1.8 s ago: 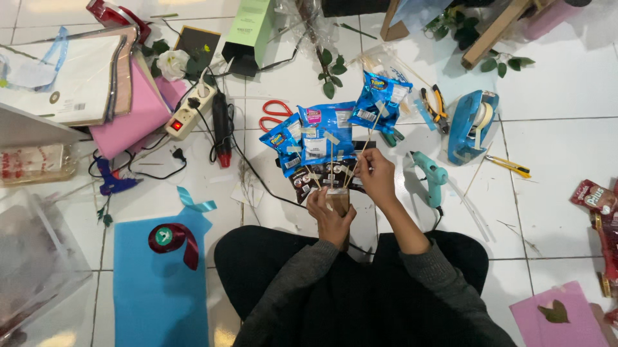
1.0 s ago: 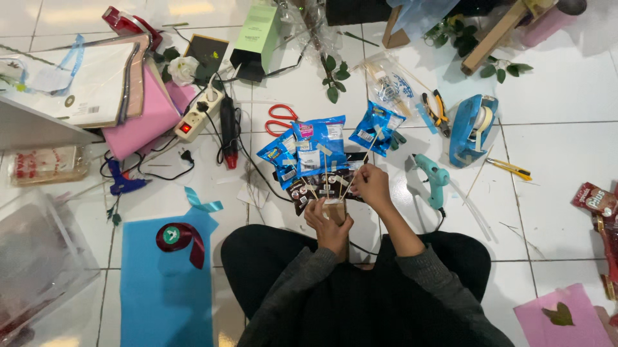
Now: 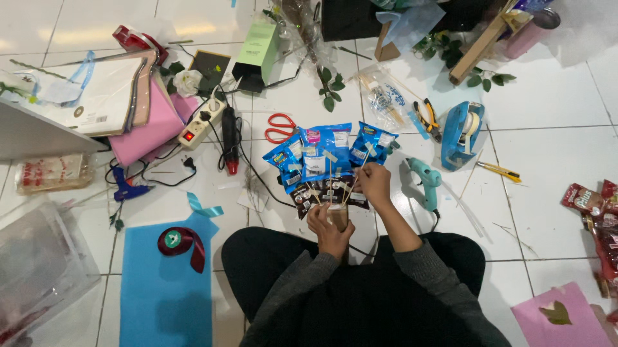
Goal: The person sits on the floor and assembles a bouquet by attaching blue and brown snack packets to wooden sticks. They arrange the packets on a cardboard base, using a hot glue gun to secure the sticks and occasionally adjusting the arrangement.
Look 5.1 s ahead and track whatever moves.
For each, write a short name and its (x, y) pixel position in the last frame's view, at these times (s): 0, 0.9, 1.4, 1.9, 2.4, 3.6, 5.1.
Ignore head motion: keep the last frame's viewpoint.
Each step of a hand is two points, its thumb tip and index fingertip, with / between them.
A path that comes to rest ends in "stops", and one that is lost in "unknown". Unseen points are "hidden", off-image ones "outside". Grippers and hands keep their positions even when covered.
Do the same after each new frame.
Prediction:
snack bouquet on cardboard base: (326, 186) (327, 187) (329, 187) (332, 182) (337, 177) (342, 173) (341, 179)
left hand: (348, 221)/(330, 205) (348, 221)/(330, 205) (348, 222)/(334, 208) (348, 217)/(333, 198) (351, 217)/(336, 194) (359, 152)/(355, 120) (355, 131)/(349, 138)
right hand: (356, 171)/(357, 173) (350, 181)/(352, 187) (355, 178)/(354, 186) (354, 172)/(362, 180) (371, 148)/(378, 143) (364, 146)/(364, 143) (359, 151)/(371, 137)

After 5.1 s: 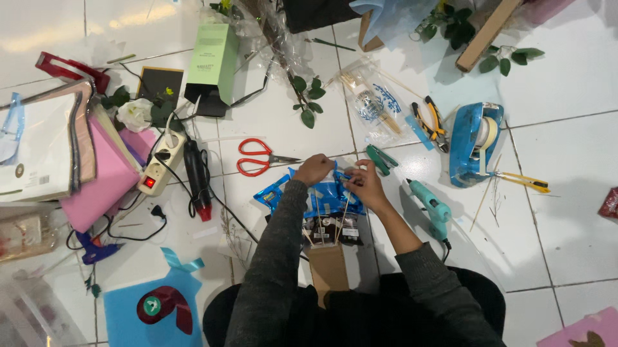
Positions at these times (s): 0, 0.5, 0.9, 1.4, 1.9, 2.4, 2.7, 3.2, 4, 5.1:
small piece of tape: hidden hidden hidden hidden hidden hidden hidden (352, 277) (335, 338) (355, 332)
left hand: (336, 163)/(331, 168) (334, 170)/(333, 166) (335, 171)/(335, 166) (338, 170)/(341, 171) (340, 183)/(342, 169) (341, 187)/(343, 171) (351, 163)/(347, 154) (332, 250)/(359, 238) (302, 313)/(335, 281) (351, 339)/(350, 312)
right hand: (344, 185)/(357, 164) (345, 186)/(353, 167) (347, 178)/(345, 177) (336, 184)/(340, 182) (338, 183)/(342, 182) (339, 187)/(346, 182) (355, 175)/(359, 172) (348, 278)/(348, 265) outside (368, 340)/(358, 332)

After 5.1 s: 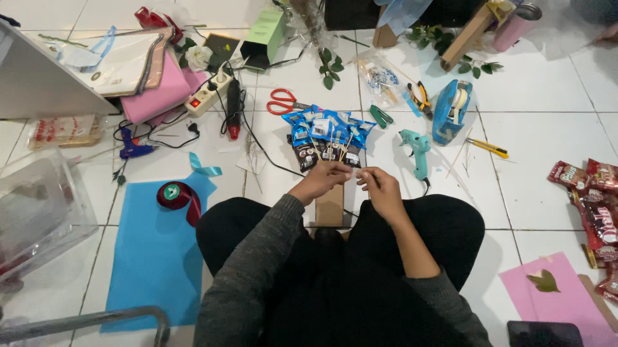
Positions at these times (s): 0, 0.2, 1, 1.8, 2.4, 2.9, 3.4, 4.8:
small piece of tape: (355, 173) (352, 175) (329, 161) (316, 143) (309, 126) hidden hidden hidden
left hand: (352, 176)/(352, 168) (347, 175)/(347, 173) (331, 166)/(332, 158) (315, 143)/(315, 136) (306, 137)/(293, 132) (312, 146)/(308, 145) (303, 140)/(299, 139) (302, 132)/(299, 124)
right hand: (365, 174)/(358, 171) (353, 183)/(353, 174) (328, 163)/(330, 154) (319, 150)/(319, 145) (311, 127)/(307, 121) (308, 128)/(309, 128) (312, 125)/(314, 106) (313, 136)/(314, 133)

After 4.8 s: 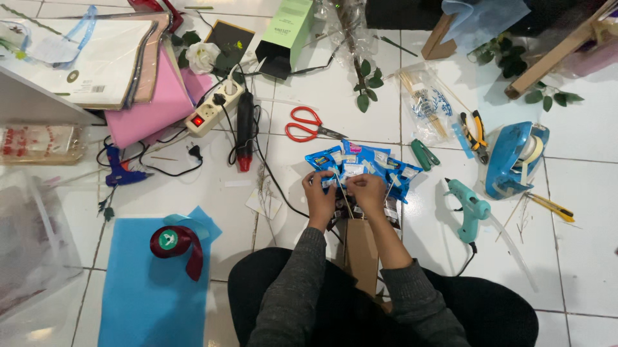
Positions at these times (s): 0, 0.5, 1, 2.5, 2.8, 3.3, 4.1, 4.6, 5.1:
snack bouquet on cardboard base: (359, 200) (360, 201) (361, 201) (363, 205) (362, 202) (363, 175) (361, 182) stops
blue snack packet on a stick: (401, 177) (401, 177) (401, 177) (401, 179) (398, 179) (404, 131) (394, 144) (391, 144) (396, 148)
left hand: (334, 184)/(331, 174) (334, 182)/(331, 175) (335, 185)/(331, 174) (329, 195)/(316, 187) (360, 236)/(335, 231) (383, 240)/(368, 214) (382, 230)/(360, 182) (354, 143)/(338, 131) (354, 146)/(349, 131)
right hand: (345, 184)/(347, 180) (345, 184)/(346, 181) (345, 180)/(346, 179) (359, 257)/(383, 242) (354, 273)/(379, 243) (385, 230)/(383, 212) (381, 204)/(376, 177) (387, 162)/(388, 145) (388, 157)/(391, 139)

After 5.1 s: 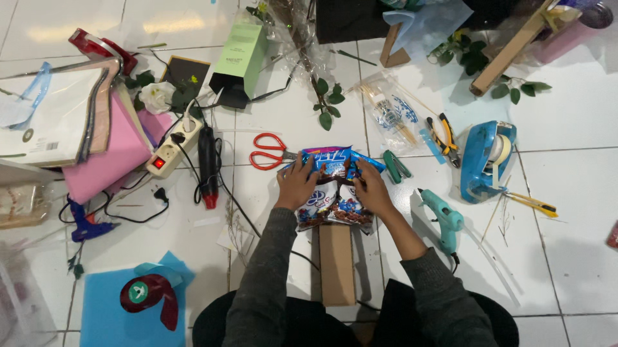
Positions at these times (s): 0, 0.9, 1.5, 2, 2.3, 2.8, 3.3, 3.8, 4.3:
snack bouquet on cardboard base: (333, 209) (350, 194) (322, 227) (312, 228) (313, 226) (317, 225) (310, 228) (308, 231) (318, 227)
left hand: (317, 175)/(312, 158) (330, 248)/(338, 234) (255, 213)/(256, 218) (261, 205)/(262, 214) (269, 206)/(271, 213) (271, 208)/(272, 213) (269, 207)/(269, 213) (262, 220)/(265, 222) (277, 216)/(280, 215)
right hand: (355, 180)/(355, 162) (356, 252)/(378, 239) (345, 268)/(367, 245) (282, 209)/(276, 205) (279, 212)/(276, 207) (278, 209)/(283, 206) (271, 218)/(275, 220) (266, 223)/(260, 198) (270, 216)/(266, 197)

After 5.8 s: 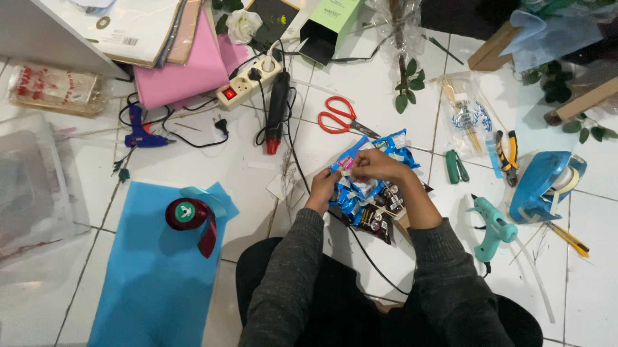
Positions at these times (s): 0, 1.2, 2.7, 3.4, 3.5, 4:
snack bouquet on cardboard base: (379, 198) (380, 197) (388, 198) (393, 197) (395, 198) (412, 178)
left hand: (342, 172)/(339, 178) (343, 164)/(342, 170) (338, 177)/(339, 174) (319, 155)/(326, 161) (315, 160)/(318, 165) (417, 244)/(393, 204)
right hand: (348, 172)/(354, 170) (341, 177)/(351, 171) (355, 169)/(357, 161) (411, 253)/(436, 210) (415, 249)/(438, 213) (418, 229)/(411, 208)

